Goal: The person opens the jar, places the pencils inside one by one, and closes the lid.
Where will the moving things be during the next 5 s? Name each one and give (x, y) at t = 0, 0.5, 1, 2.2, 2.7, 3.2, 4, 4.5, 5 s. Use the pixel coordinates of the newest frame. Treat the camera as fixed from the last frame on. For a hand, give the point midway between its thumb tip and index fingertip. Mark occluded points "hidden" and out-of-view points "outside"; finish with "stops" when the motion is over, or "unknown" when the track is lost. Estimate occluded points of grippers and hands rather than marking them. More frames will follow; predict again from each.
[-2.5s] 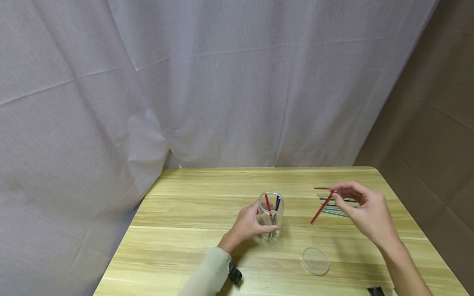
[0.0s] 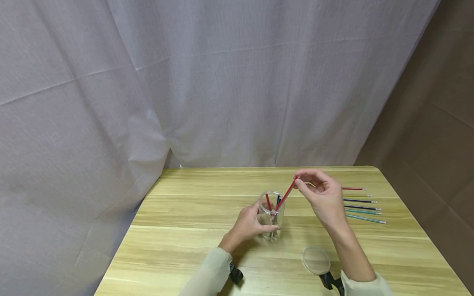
red pencil: (286, 196) (282, 203) (279, 210) (277, 213) stops
right hand: (303, 178) (297, 184) (291, 191) (289, 195) (289, 195) (292, 195) (312, 198) (330, 198) (339, 203)

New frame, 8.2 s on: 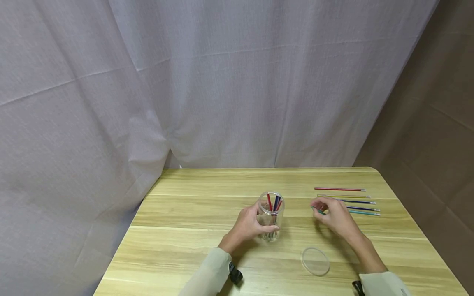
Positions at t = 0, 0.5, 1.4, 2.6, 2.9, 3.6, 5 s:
teal pencil: (337, 220) (326, 215) (314, 214) (306, 195) (300, 189) (289, 197) (279, 214)
right hand: (319, 207) (316, 204) (316, 196) (328, 179) (325, 173) (308, 182) (289, 199)

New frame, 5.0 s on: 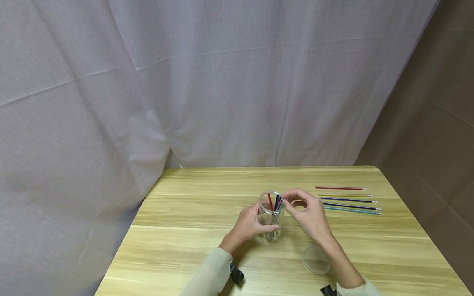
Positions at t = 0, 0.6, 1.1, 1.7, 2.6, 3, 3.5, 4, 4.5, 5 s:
right hand: (289, 199) (291, 199) (291, 202) (288, 205) (307, 196) (327, 192) (335, 201) (336, 208) (335, 211) (330, 211)

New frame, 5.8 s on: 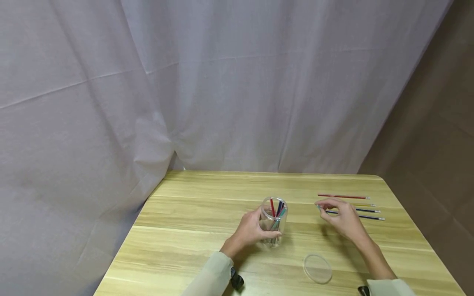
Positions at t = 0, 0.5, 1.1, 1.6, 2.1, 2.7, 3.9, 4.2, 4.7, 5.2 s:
teal pencil: (327, 217) (322, 217) (313, 212) (310, 205) (307, 195) (293, 201) (281, 215) stops
right hand: (326, 206) (327, 199) (328, 194) (332, 187) (334, 178) (314, 184) (292, 197) (292, 200) (291, 203) (291, 204)

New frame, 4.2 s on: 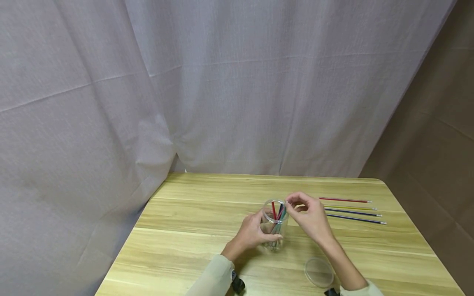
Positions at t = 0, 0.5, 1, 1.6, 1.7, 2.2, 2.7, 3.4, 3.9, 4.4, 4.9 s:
right hand: (293, 203) (292, 206) (292, 206) (311, 200) (315, 199) (331, 200) (341, 207) (339, 213) (339, 214) (338, 215) (331, 214)

